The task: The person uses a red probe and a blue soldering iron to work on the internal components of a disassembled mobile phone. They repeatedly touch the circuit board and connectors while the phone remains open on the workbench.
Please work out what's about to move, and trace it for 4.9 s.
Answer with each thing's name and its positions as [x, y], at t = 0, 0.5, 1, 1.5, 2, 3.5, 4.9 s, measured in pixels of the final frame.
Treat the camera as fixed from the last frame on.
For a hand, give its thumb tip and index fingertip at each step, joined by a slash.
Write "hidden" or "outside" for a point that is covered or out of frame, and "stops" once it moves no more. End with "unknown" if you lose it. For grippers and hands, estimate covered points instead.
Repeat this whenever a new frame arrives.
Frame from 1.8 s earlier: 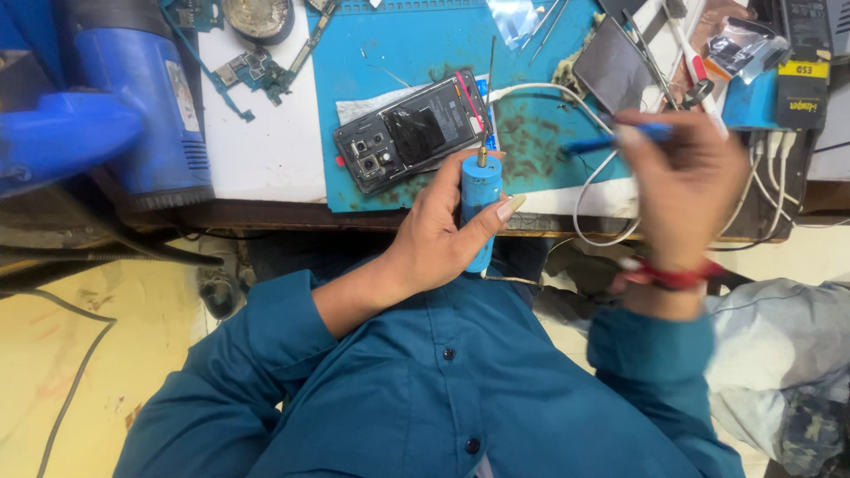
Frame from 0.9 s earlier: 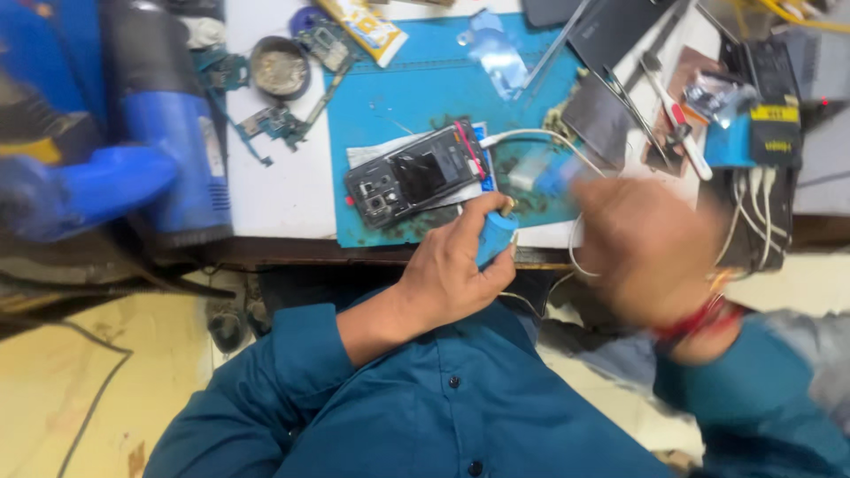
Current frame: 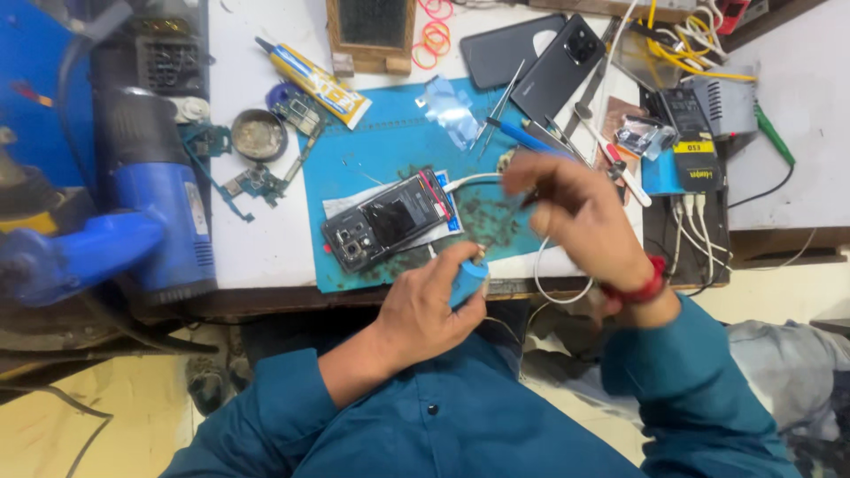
blue cylindrical tool with thin metal tip: [467, 280] [494, 313] [478, 302] [497, 274] [509, 298] [495, 300] [498, 298]
opened black phone with pink band: [386, 220] [386, 220] [386, 220] [386, 220] [398, 220] [404, 230] [407, 231]
left hand: [483, 288]/[474, 245] [492, 325]/[507, 288] [485, 315]/[493, 275] [497, 305]/[476, 229] [418, 252]/[387, 195] [446, 305]/[416, 223] [450, 304]/[421, 223]
right hand: [523, 210]/[527, 174] [557, 293]/[562, 282] [710, 244]/[711, 247] [499, 291]/[498, 253] [490, 305]/[517, 279] [477, 310]/[499, 278] [482, 303]/[501, 279]

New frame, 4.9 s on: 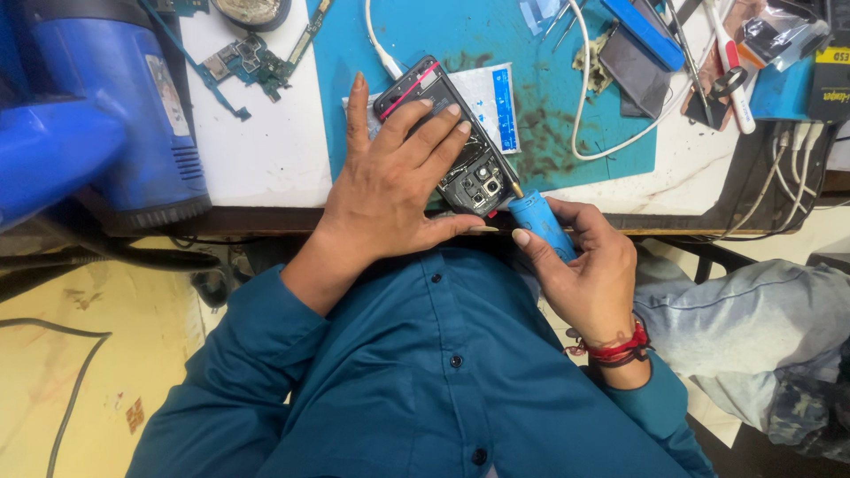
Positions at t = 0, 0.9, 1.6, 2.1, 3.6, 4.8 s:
blue cylindrical tool with thin metal tip: [542, 227] [540, 227] [533, 220] [582, 154] [526, 193] [519, 186]
opened black phone with pink band: [446, 138] [445, 137] [445, 139] [451, 137] [477, 108] [479, 110]
left hand: [486, 231]/[460, 127] [487, 231]/[459, 128] [464, 223]/[469, 105] [427, 180]/[449, 40] [458, 184]/[398, 94] [459, 182]/[407, 101]
right hand: [522, 232]/[547, 205] [522, 233]/[544, 206] [521, 229]/[534, 200] [581, 132]/[582, 115] [503, 199]/[536, 169] [498, 193]/[528, 164]

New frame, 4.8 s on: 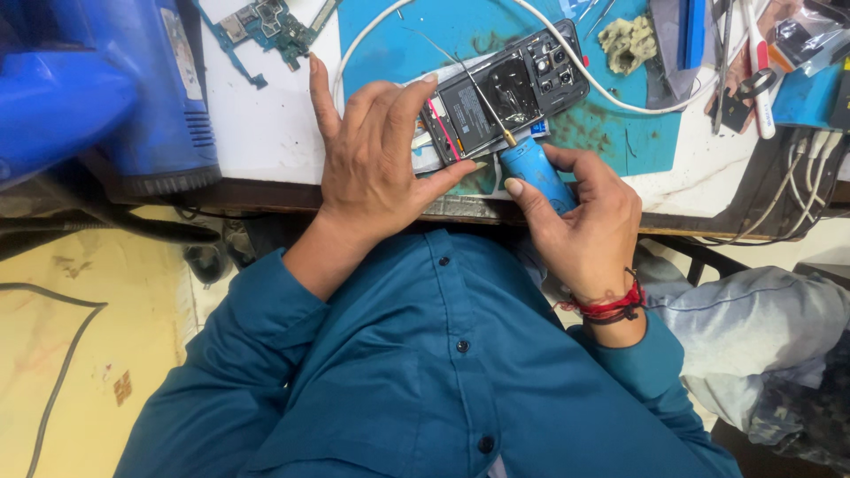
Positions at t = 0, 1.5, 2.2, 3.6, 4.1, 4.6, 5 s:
blue cylindrical tool with thin metal tip: [537, 175] [558, 184] [532, 180] [549, 288] [548, 273] [618, 220] [558, 191]
left hand: [475, 168]/[430, 78] [470, 166]/[428, 101] [469, 167]/[428, 105] [413, 278]/[412, 278] [415, 275]/[413, 254] [377, 234]/[367, 247] [471, 176]/[429, 135]
right hand: [515, 182]/[547, 153] [533, 187]/[569, 160] [510, 188]/[544, 157] [545, 324]/[544, 266] [541, 307]/[544, 251] [588, 237]/[621, 191] [535, 200]/[569, 167]

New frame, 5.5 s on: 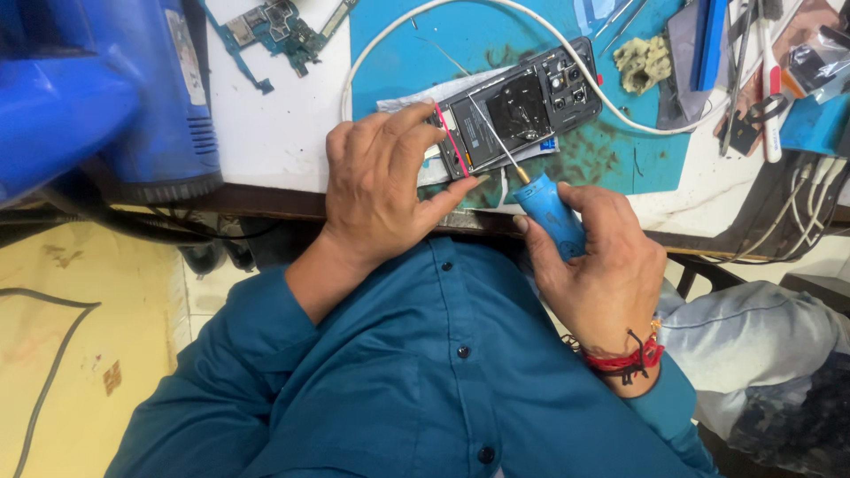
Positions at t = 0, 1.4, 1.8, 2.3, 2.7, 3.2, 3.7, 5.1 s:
blue cylindrical tool with thin metal tip: [550, 215] [543, 205] [535, 197] [554, 190] [568, 197] [565, 196] [552, 197] [517, 186]
left hand: [473, 184]/[435, 130] [474, 183]/[432, 140] [473, 180]/[431, 145] [472, 180]/[431, 144] [473, 177]/[432, 144] [477, 179]/[435, 145] [474, 181]/[433, 145] [465, 176]/[426, 149]
right hand: [526, 217]/[563, 190] [518, 209]/[555, 182] [509, 204]/[545, 177] [524, 196]/[564, 170] [549, 211]/[581, 176] [542, 207]/[578, 171] [526, 203]/[564, 171] [492, 195]/[529, 165]

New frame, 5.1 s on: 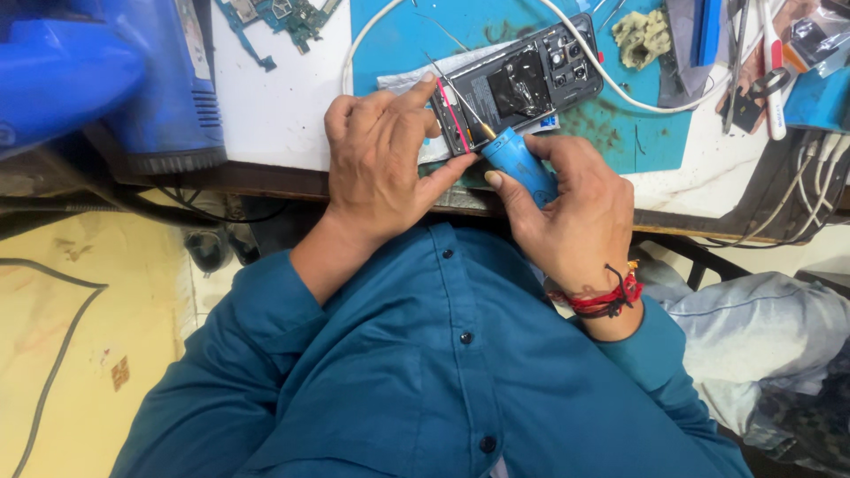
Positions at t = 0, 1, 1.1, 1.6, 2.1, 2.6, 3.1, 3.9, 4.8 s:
blue cylindrical tool with thin metal tip: [519, 166] [574, 204] [570, 236] [567, 265] [564, 276] [563, 281] [601, 242] [559, 154] [542, 170]
left hand: [467, 159]/[428, 132] [466, 188]/[448, 120] [465, 220]/[470, 184] [458, 251]/[430, 242] [444, 271]/[404, 266] [426, 274]/[382, 271] [354, 223]/[341, 222] [469, 163]/[433, 105] [470, 162]/[438, 104]
right hand: [494, 176]/[530, 144] [545, 224]/[580, 181] [549, 260]/[573, 212] [553, 299]/[566, 245] [555, 313]/[563, 257] [556, 317]/[562, 260] [579, 271]/[596, 222] [545, 176]/[565, 125] [529, 186]/[551, 144]

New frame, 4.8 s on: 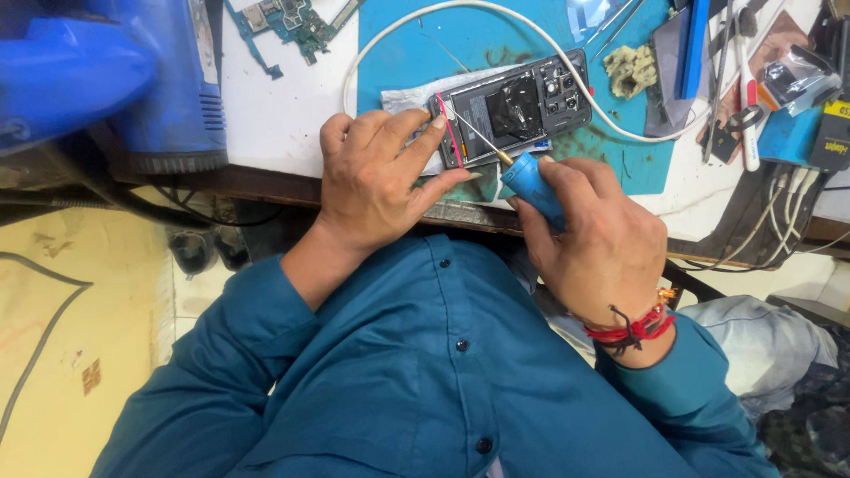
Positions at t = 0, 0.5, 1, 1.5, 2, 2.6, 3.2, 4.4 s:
blue cylindrical tool with thin metal tip: [534, 189] [527, 189] [525, 193] [547, 256] [549, 276] [616, 137] [590, 205] [575, 211]
opened black phone with pink band: [510, 110] [511, 110] [512, 111] [510, 109] [510, 109] [514, 104] [494, 114] [483, 125]
left hand: [464, 178]/[437, 120] [464, 178]/[437, 120] [463, 178]/[436, 123] [441, 234]/[440, 215] [403, 246]/[362, 245] [482, 185]/[481, 141] [458, 170]/[446, 95] [454, 177]/[430, 116]
right hand: [521, 203]/[543, 165] [514, 203]/[538, 166] [509, 207]/[537, 170] [533, 279]/[554, 235] [548, 298]/[560, 252] [650, 108]/[627, 97] [569, 210]/[602, 185] [553, 209]/[593, 193]

